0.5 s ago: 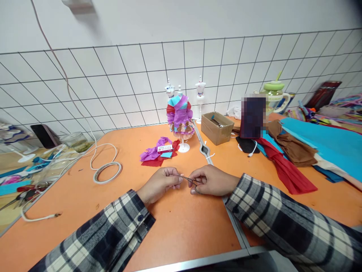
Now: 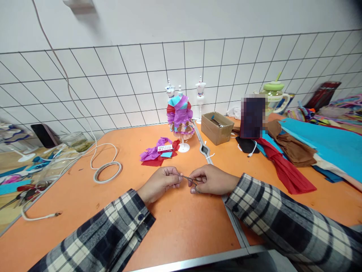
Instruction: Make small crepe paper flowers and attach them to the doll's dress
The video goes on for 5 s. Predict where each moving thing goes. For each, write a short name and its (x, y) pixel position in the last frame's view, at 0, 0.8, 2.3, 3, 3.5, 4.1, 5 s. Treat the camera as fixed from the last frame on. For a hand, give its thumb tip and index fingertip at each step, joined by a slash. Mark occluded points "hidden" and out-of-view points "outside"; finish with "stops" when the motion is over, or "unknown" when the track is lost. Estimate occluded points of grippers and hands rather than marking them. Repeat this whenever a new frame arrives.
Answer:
small peach crepe paper flower: (181, 176) (181, 176) (187, 177) (189, 178) (186, 174) (186, 178) (187, 181)
left hand: (184, 180)/(178, 179) (184, 178)/(178, 178) (189, 181)/(187, 172) (189, 177)/(189, 176) (186, 171)/(187, 174) (186, 174)/(187, 171) (187, 176)/(187, 179)
right hand: (190, 194)/(191, 189) (190, 192)/(189, 187) (190, 172)/(190, 172) (189, 174)/(191, 174) (189, 175)/(193, 175) (188, 175)/(190, 175) (190, 178)/(191, 178)

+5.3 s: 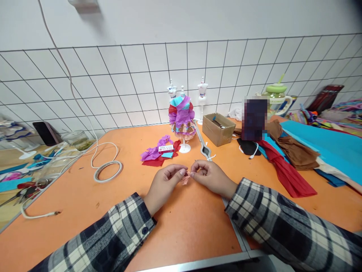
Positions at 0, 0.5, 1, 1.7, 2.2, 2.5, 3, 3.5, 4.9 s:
small peach crepe paper flower: (186, 178) (189, 176) (189, 176) (182, 167) (185, 175) (186, 185) (188, 187) (189, 179) (178, 165)
left hand: (187, 172)/(187, 171) (188, 174)/(189, 178) (187, 175)/(188, 178) (185, 170)/(186, 165) (192, 179)/(190, 181) (190, 188)/(189, 194) (188, 181)/(191, 188) (190, 180)/(189, 183) (180, 168)/(181, 170)
right hand: (190, 175)/(193, 176) (191, 173)/(191, 172) (190, 176)/(191, 175) (189, 169)/(191, 171) (191, 170)/(187, 169) (192, 194)/(179, 175) (193, 180)/(189, 184) (192, 178)/(188, 177) (201, 173)/(198, 171)

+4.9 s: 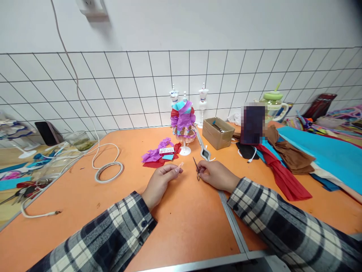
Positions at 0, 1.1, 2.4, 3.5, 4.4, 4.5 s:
small metal scissors: (196, 168) (192, 181) (193, 183) (200, 170) hidden hidden
small peach crepe paper flower: (179, 167) (185, 173) (184, 176) (182, 173) (188, 178) (187, 180)
left hand: (181, 170)/(181, 172) (186, 175)/(185, 179) (186, 179)/(186, 181) (183, 170)/(188, 174) (188, 177)/(186, 179) (188, 177)/(187, 179)
right hand: (201, 176)/(198, 174) (188, 193)/(194, 194) (189, 193)/(195, 196) (200, 179)/(199, 170) (188, 181)/(191, 183) (189, 180)/(191, 180)

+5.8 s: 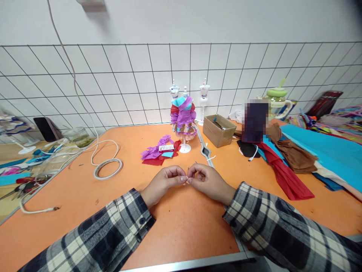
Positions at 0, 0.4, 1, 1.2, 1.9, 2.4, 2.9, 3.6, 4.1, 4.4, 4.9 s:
small peach crepe paper flower: (187, 181) (186, 182) (183, 175) (185, 168) (188, 176) (189, 177) (187, 173) (185, 169) (187, 164) (194, 117) (186, 100)
left hand: (187, 178)/(185, 180) (188, 178)/(185, 180) (180, 169)/(184, 164) (189, 174)/(188, 172) (191, 179)/(189, 182) (190, 181)/(187, 185) (189, 177)/(186, 179) (186, 170)/(184, 173) (185, 174)/(186, 166) (176, 147)/(175, 140) (186, 143)/(183, 137)
right hand: (189, 180)/(189, 179) (187, 179)/(188, 180) (186, 175)/(189, 177) (189, 168)/(191, 170) (191, 174)/(192, 176) (188, 178)/(191, 179) (189, 173)/(192, 176) (186, 168)/(188, 169) (190, 160)/(192, 166) (197, 113)/(197, 122) (188, 94)/(193, 97)

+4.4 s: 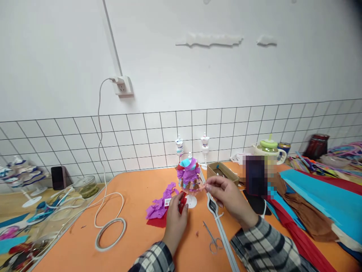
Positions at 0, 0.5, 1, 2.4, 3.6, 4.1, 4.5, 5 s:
small peach crepe paper flower: (203, 186) (195, 168) (192, 171) (191, 179) (197, 169) stops
left hand: (186, 205)/(184, 196) (195, 197)/(191, 188) (197, 195)/(198, 197) (195, 198)/(196, 203) (195, 199)/(197, 204) (194, 199)/(197, 203) (194, 200)/(195, 206) (195, 200)/(196, 207)
right hand: (205, 186)/(206, 188) (196, 164)/(200, 161) (191, 167)/(198, 168) (193, 178)/(195, 180) (199, 167)/(203, 168) (199, 166)/(203, 166) (198, 169)/(198, 169) (200, 169)/(197, 168)

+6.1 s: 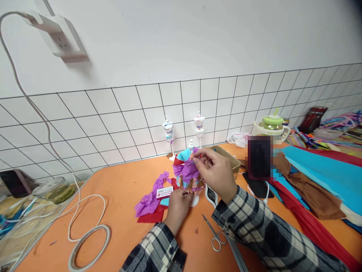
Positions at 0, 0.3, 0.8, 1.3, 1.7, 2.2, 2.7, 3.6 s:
left hand: (193, 194)/(195, 199) (192, 193)/(193, 200) (192, 191)/(192, 195) (188, 197)/(190, 197) (172, 195)/(175, 187) (149, 214)/(150, 208) (181, 243)/(186, 232) (199, 226)/(191, 205)
right hand: (196, 159)/(194, 157) (193, 162)/(194, 156) (215, 163)/(214, 155) (216, 217)/(211, 214) (218, 232)/(213, 220) (223, 236)/(221, 232) (217, 216)/(213, 215) (205, 228)/(200, 227)

